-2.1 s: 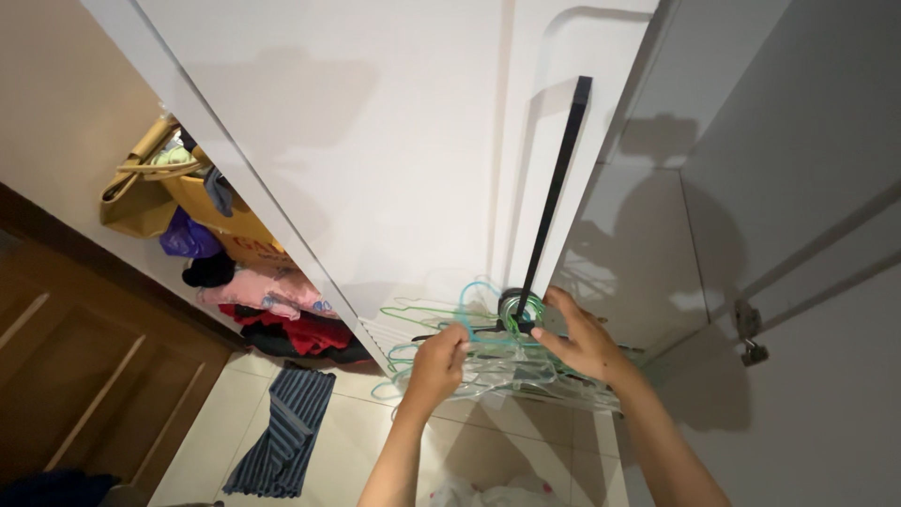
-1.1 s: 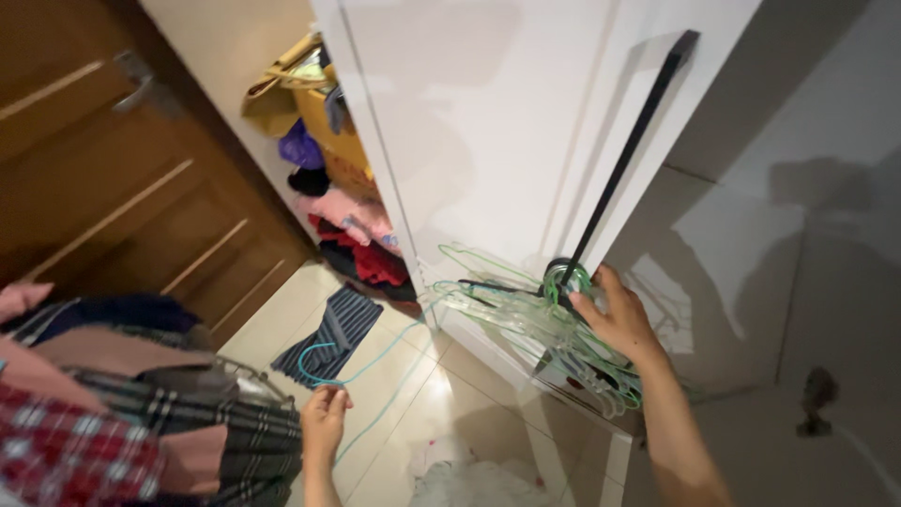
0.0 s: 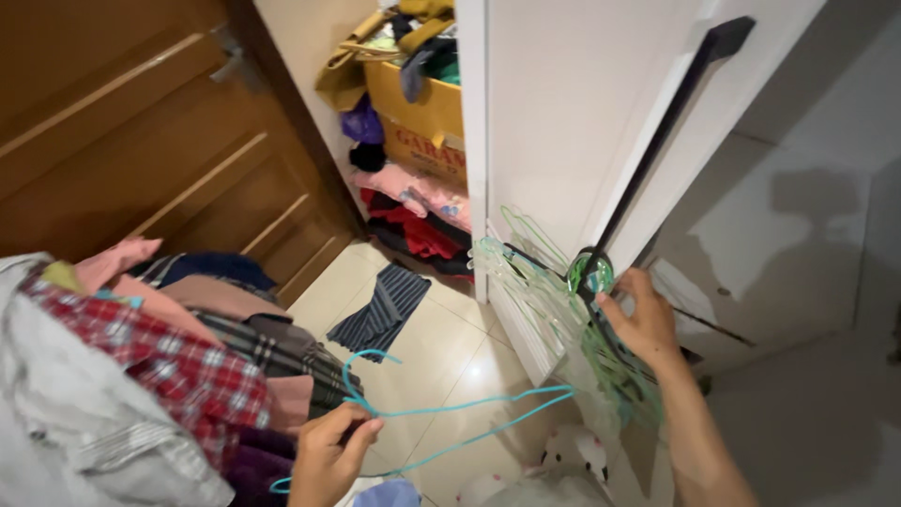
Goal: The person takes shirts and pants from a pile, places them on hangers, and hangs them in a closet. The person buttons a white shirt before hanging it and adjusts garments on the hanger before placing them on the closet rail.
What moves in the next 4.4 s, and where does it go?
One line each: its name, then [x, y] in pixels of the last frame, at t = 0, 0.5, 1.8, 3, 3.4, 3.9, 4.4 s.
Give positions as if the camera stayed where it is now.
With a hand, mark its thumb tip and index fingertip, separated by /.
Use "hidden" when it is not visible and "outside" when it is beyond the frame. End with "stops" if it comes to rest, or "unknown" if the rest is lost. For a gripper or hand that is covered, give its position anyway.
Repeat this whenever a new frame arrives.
turquoise wire hanger: [401, 430] [357, 468] outside outside outside outside outside
white closet door with black handle: [591, 176] [478, 195] [428, 287] stops
left hand: [377, 420]/[370, 425] [336, 471]/[335, 472] outside outside outside outside outside
right hand: [600, 296]/[621, 273] [493, 341]/[479, 305] [436, 451]/[418, 452] outside outside outside outside

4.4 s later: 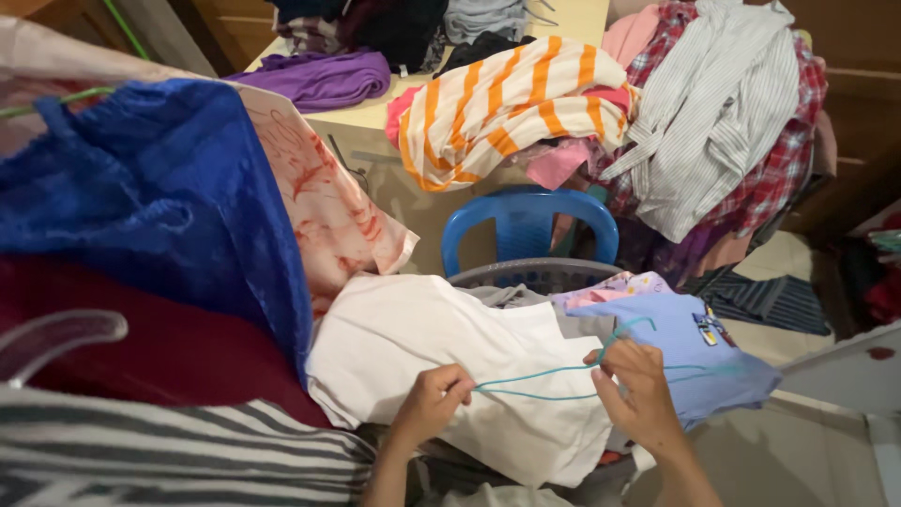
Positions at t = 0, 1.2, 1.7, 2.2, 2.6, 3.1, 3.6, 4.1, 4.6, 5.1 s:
turquoise wire hanger: [602, 373] [711, 336] [753, 362] [767, 362] [795, 384] [794, 400] [801, 397] [850, 398] [680, 478] [733, 479]
white short-sleeved button-up shirt: [458, 366] [523, 360] [535, 383] [576, 358] [633, 393] [617, 388] [612, 377] [576, 407] [575, 474] [588, 455]
left hand: [471, 384]/[466, 394] [567, 377]/[564, 343] [505, 361]/[475, 338] [602, 383]/[592, 339] [597, 399]/[588, 388] [634, 403]/[618, 377] [615, 368]/[610, 363] [648, 356]/[615, 358] outside outside/[555, 480]
right hand: [595, 372]/[593, 366] [722, 321]/[716, 327] [759, 354]/[759, 358] [777, 353]/[771, 353] [802, 370]/[800, 374] [803, 390]/[802, 397] [821, 389]/[817, 387] [894, 397]/[871, 390] [691, 447]/[673, 453] [782, 451]/[758, 450]

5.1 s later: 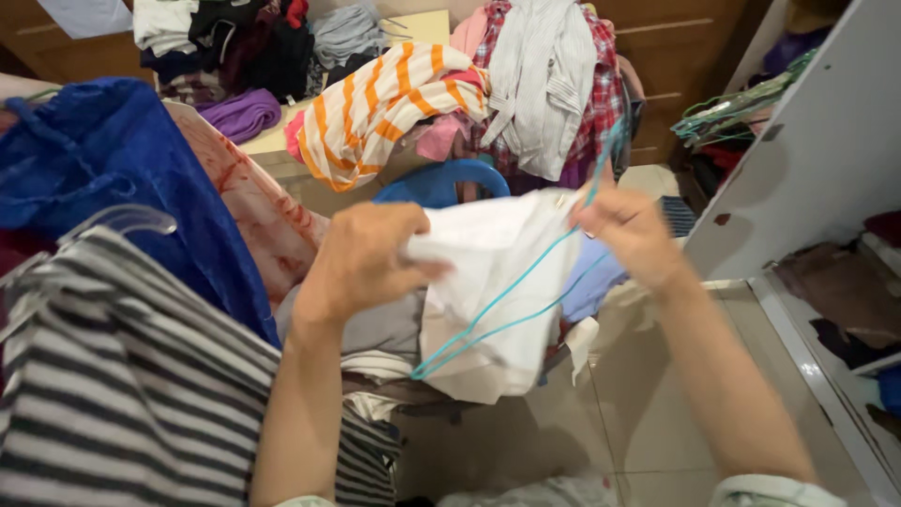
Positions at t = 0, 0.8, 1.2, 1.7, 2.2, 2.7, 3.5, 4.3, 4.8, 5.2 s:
turquoise wire hanger: [566, 251] outside outside outside [890, 442] [746, 425] [823, 401] [733, 431] [664, 424] [580, 406]
white short-sleeved button-up shirt: [486, 289] [747, 399] [734, 439] [733, 490] [705, 456] [628, 424] [644, 468] outside [576, 480] [554, 474]
left hand: [447, 265]/[420, 235] [603, 139]/[614, 155] [639, 257]/[630, 254] [669, 340]/[706, 327] [684, 368]/[693, 354] [727, 458]/[757, 423] [564, 378]/[532, 382] [668, 420]/[668, 414] [597, 426]/[602, 420] [521, 418]/[514, 428]
right hand: [583, 216]/[573, 226] outside [838, 498]/[816, 496] outside outside [740, 393]/[736, 388] [839, 391]/[817, 393] [729, 421]/[735, 416] [634, 425]/[628, 408] [714, 387]/[697, 371]

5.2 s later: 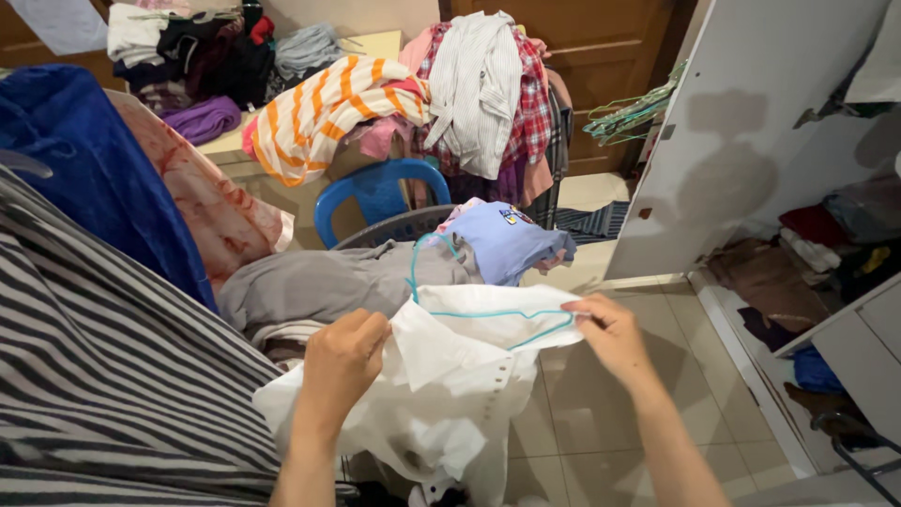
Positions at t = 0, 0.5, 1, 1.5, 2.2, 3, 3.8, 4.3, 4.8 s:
turquoise wire hanger: [436, 318] [465, 302] [456, 301] [452, 282] [435, 154] [427, 126] [429, 164] [447, 211] [447, 211]
white short-sleeved button-up shirt: [429, 387] [470, 376] [487, 364] [442, 331] [403, 207] [429, 137] [417, 172] [439, 237] [444, 233]
left hand: [387, 330]/[378, 335] [410, 322]/[416, 314] [415, 298]/[409, 296] [388, 253]/[385, 252] [298, 131]/[291, 134] [328, 98]/[323, 108] [348, 137]/[344, 144] [422, 219]/[417, 211] [436, 195]/[435, 199]
right hand: [580, 321]/[565, 309] [616, 350]/[598, 340] [622, 285]/[624, 256] [551, 260]/[542, 252] [484, 82]/[484, 85] [496, 45]/[489, 30] [454, 141]/[457, 131] [460, 218]/[459, 210] [454, 187]/[444, 177]

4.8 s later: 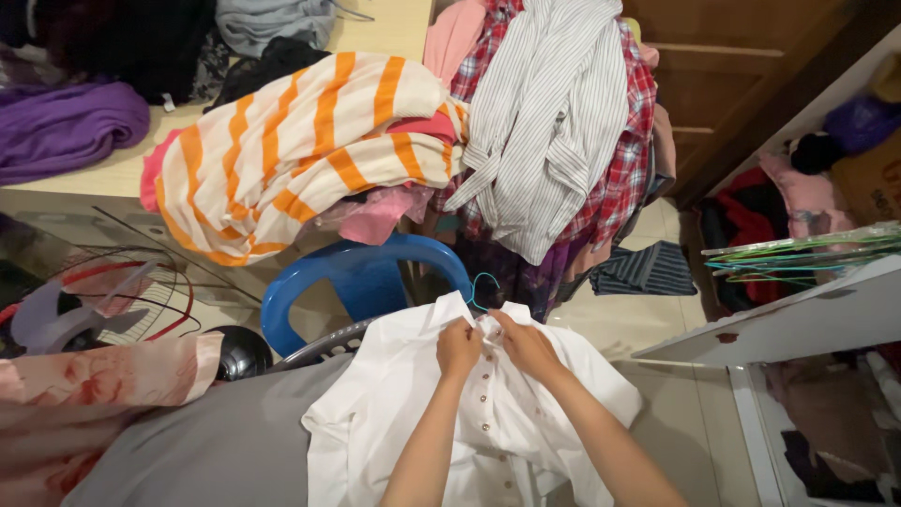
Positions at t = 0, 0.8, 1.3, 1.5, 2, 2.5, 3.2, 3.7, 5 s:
left hand: [475, 328]/[472, 331] [478, 316]/[472, 322] [476, 310]/[477, 309] [479, 310]/[479, 307] [487, 314]/[488, 314] [479, 313]/[485, 314] [482, 319]/[488, 321] [492, 317]/[497, 326] [496, 329]/[495, 327]
right hand: [508, 338]/[494, 314] [499, 315]/[499, 306] [495, 311]/[492, 306] [490, 316]/[487, 308] [489, 309]/[488, 305] [493, 311]/[493, 307] [491, 319]/[490, 316] [497, 319]/[496, 311] [503, 322]/[505, 321]

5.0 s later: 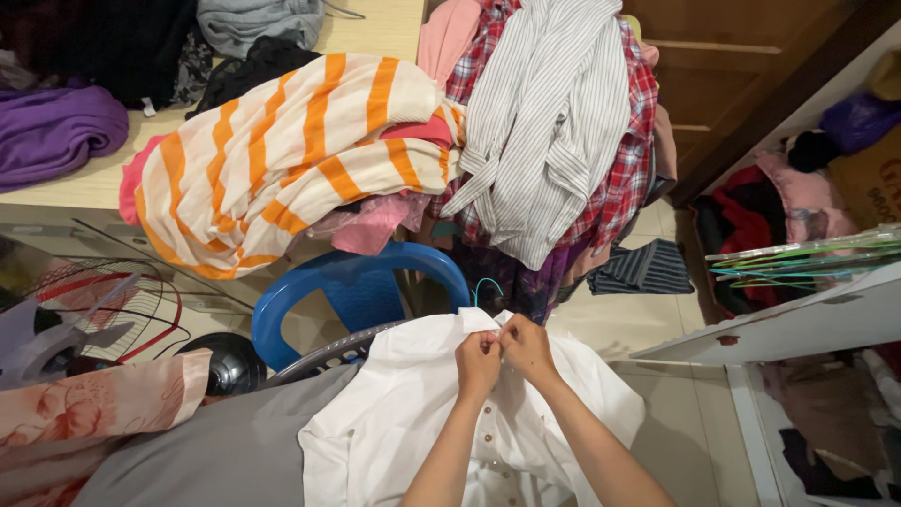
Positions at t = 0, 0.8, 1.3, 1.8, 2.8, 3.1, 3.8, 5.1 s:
turquoise wire hanger: [481, 307] [481, 307] [481, 307] [483, 315] outside outside outside hidden
white short-sleeved button-up shirt: [481, 418] [482, 415] [479, 418] [479, 425] outside outside outside outside
left hand: [497, 341]/[495, 340] [492, 335]/[495, 341] [452, 328]/[447, 321] [416, 333]/[417, 329] outside outside outside outside
right hand: [505, 334]/[506, 333] [498, 333]/[502, 336] [530, 318]/[530, 313] [554, 350]/[557, 343] outside outside unknown

